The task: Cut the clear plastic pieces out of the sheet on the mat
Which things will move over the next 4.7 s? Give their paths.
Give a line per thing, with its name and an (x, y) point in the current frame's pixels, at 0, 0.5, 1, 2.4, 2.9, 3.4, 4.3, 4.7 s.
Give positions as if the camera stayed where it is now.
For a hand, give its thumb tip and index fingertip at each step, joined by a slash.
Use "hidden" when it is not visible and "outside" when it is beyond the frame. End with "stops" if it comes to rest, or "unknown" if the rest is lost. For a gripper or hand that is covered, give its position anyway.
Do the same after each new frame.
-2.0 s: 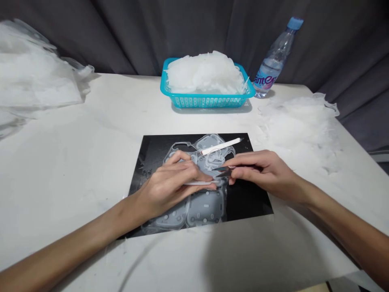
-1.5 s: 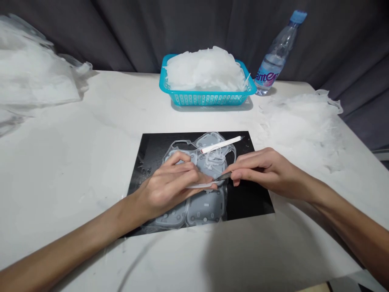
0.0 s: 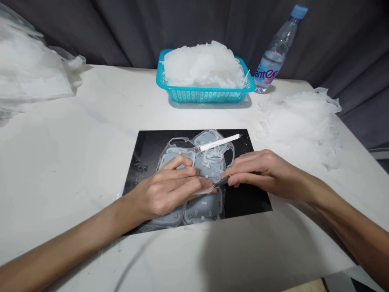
pink-handled thread snips: (231, 178) (230, 176) (231, 176) (249, 124) (242, 125) stops
white craft knife: (220, 142) (220, 142) (220, 142) (220, 142) (220, 142) (220, 142) (210, 140) (227, 130)
clear moulded plastic sheet: (190, 183) (190, 183) (192, 183) (184, 186) (181, 187) (180, 188) (182, 187) (184, 182)
clear square plastic piece: (201, 189) (201, 188) (202, 187) (194, 175) (192, 162) (197, 165) (201, 169) (204, 164)
clear square plastic piece: (176, 161) (176, 161) (176, 161) (176, 161) (176, 161) (176, 161) (176, 161) (166, 160)
left hand: (206, 187)/(212, 185) (207, 187)/(213, 184) (210, 188)/(214, 184) (202, 177)/(199, 175) (194, 148)/(192, 154) (199, 156)/(199, 158) (206, 180)/(206, 167) (206, 174)/(203, 170)
right hand: (229, 183)/(222, 188) (230, 181)/(227, 188) (229, 179)/(225, 187) (246, 128)/(241, 121) (241, 129)/(237, 123) (224, 147)/(218, 135) (231, 138)/(218, 127) (233, 134)/(224, 133)

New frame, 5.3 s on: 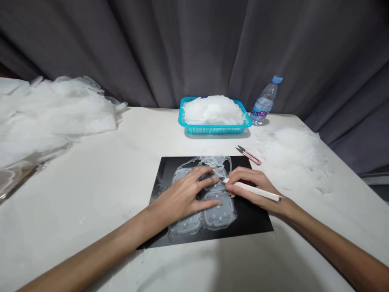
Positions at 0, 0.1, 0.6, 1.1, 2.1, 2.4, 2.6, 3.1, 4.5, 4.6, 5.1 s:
white craft knife: (252, 189) (251, 191) (250, 198) (249, 199) (257, 195) (255, 195) (251, 198) (247, 182) (235, 198) (233, 195) (235, 180)
clear moulded plastic sheet: (202, 196) (203, 195) (203, 192) (203, 192) (203, 192) (203, 192) (203, 192) (203, 192) (203, 195) (204, 195) (211, 192)
clear square plastic piece: (215, 182) (215, 180) (215, 177) (215, 177) (215, 177) (215, 177) (215, 177) (216, 170) (209, 176) (208, 178) (211, 179)
clear square plastic piece: (219, 210) (220, 210) (219, 208) (219, 208) (219, 208) (219, 208) (219, 208) (219, 208) (219, 208) (220, 207) (227, 201)
left hand: (220, 203)/(222, 180) (220, 204)/(222, 179) (221, 205)/(219, 179) (222, 203)/(221, 176) (221, 202)/(222, 175) (222, 202)/(222, 173) (221, 202)/(221, 173) (223, 202)/(217, 159) (215, 173)/(206, 179) (213, 172)/(206, 178) (223, 179)/(213, 181)
right hand: (231, 185)/(227, 189) (228, 189)/(223, 187) (227, 197)/(221, 198) (224, 197)/(221, 199) (234, 193)/(229, 196) (232, 194)/(228, 196) (229, 195)/(223, 197) (227, 169)/(221, 172) (223, 183)/(224, 184) (221, 185)/(223, 185) (235, 178)/(236, 181)

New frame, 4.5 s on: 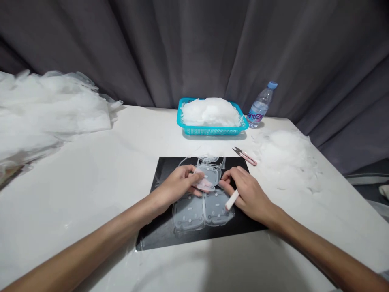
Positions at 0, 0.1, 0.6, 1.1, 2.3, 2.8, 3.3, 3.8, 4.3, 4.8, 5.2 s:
white craft knife: (233, 198) (231, 195) (233, 181) (234, 171) (206, 159) (219, 166) (217, 160) (225, 150) (230, 169) (232, 175) (235, 177)
clear moulded plastic sheet: (202, 195) (203, 195) (209, 192) (209, 196) (209, 189) (208, 189) (208, 189) (207, 189) (203, 192) stops
clear square plastic piece: (207, 177) (207, 178) (210, 180) (208, 186) hidden (203, 193) (204, 194) (203, 182) (203, 176) stops
clear square plastic piece: (218, 208) (218, 207) (225, 201) (226, 203) (223, 209) (223, 202) (223, 202) (222, 203) (219, 206) stops
left hand: (213, 174)/(205, 179) (212, 172)/(205, 178) (222, 179)/(212, 181) (215, 188)/(208, 190) (211, 198)/(207, 210) (208, 186)/(204, 188) (211, 183)/(204, 193) (204, 173)/(203, 181) (197, 176)/(202, 171) (200, 179)/(200, 166) (204, 183)/(199, 167)
right hand: (221, 183)/(222, 184) (219, 185)/(221, 185) (232, 179)/(234, 181) (219, 166)/(219, 168) (208, 173)/(213, 170) (211, 184)/(208, 167) (210, 180)/(206, 167) (220, 156)/(218, 154) (218, 174)/(218, 174) (212, 180)/(207, 168) (210, 175)/(207, 174)

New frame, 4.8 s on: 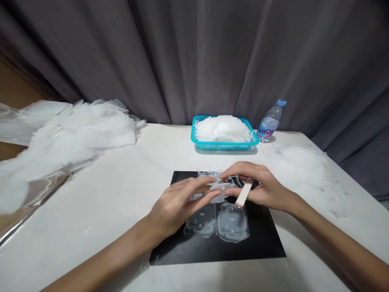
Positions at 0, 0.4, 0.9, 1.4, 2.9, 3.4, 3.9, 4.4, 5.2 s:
white craft knife: (245, 191) (248, 194) (276, 121) (245, 114) (235, 206) (245, 203) (239, 218) (243, 166) (232, 190)
clear square plastic piece: (218, 191) (215, 190) (250, 122) hidden hidden hidden hidden hidden hidden
clear square plastic piece: hidden hidden (204, 191) (204, 191) (204, 191) (204, 191) (204, 191) (217, 171) (204, 200)
clear square plastic piece: (232, 222) (232, 222) (232, 222) (232, 222) (232, 222) (232, 222) (232, 222) (227, 214) (227, 219)
left hand: (214, 193)/(214, 181) (218, 198)/(214, 182) (214, 211)/(216, 188) (204, 225)/(213, 189) (210, 216)/(209, 193) (209, 215)/(209, 191) (209, 214)/(208, 191) (209, 214)/(207, 168) (205, 195)/(202, 195)
right hand: (226, 196)/(221, 183) (224, 190)/(221, 189) (256, 116)/(256, 120) (243, 113)/(242, 117) (216, 207)/(211, 209) (224, 205)/(220, 205) (217, 208)/(213, 207) (225, 160)/(222, 163) (211, 176)/(206, 186)

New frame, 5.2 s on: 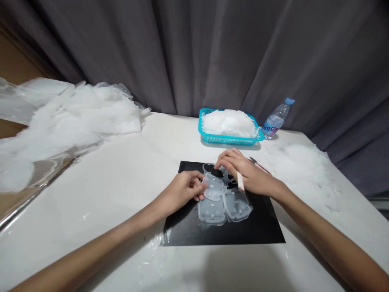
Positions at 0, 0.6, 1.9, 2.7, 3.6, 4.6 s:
white craft knife: (239, 179) (211, 169) (218, 165) (238, 186) (235, 121) (270, 210)
clear moulded plastic sheet: (224, 195) (224, 194) (225, 188) (219, 182) stops
clear square plastic piece: (237, 204) (238, 204) (236, 200) (235, 190) stops
left hand: (212, 184)/(208, 184) (206, 186)/(202, 194) (214, 197)/(208, 206) (200, 182)/(206, 181) (208, 205)/(214, 187) (226, 236)/(232, 202)
right hand: (220, 165)/(214, 175) (206, 172)/(207, 174) (218, 163)/(218, 166) (218, 184)/(223, 183) (232, 110)/(227, 122) (246, 205)/(241, 206)

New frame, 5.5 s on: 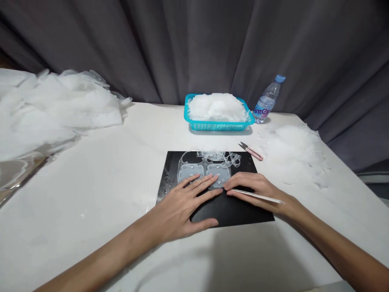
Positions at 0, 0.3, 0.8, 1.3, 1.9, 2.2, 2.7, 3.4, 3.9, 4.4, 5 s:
white craft knife: (255, 195) (255, 195) (253, 196) (253, 195) (257, 197) (257, 195) (247, 203) (254, 171) (262, 180) (209, 165) (205, 175)
clear moulded plastic sheet: (205, 171) (205, 171) (205, 171) (205, 171) (205, 171) (205, 171) (205, 171) (205, 166) (204, 177) (203, 181) (203, 183)
clear square plastic piece: (218, 177) (218, 177) (218, 177) (218, 177) (218, 177) (218, 177) (218, 177) (214, 157) (189, 173) (192, 177) (186, 174)
left hand: (217, 224)/(226, 190) (217, 225)/(223, 189) (219, 225)/(224, 191) (219, 225)/(223, 190) (218, 224)/(222, 190) (217, 224)/(223, 190) (217, 224)/(222, 192) (213, 204)/(217, 184) (203, 180)/(195, 175) (204, 183)/(193, 178) (204, 190)/(198, 185)
right hand: (232, 195)/(224, 193) (232, 195)/(224, 193) (231, 195)/(223, 194) (230, 195)/(223, 194) (235, 193)/(227, 193) (235, 194)/(228, 193) (226, 195)/(218, 189) (229, 163)/(222, 165) (222, 171)/(211, 175) (197, 181)/(204, 182) (202, 179)/(207, 179)

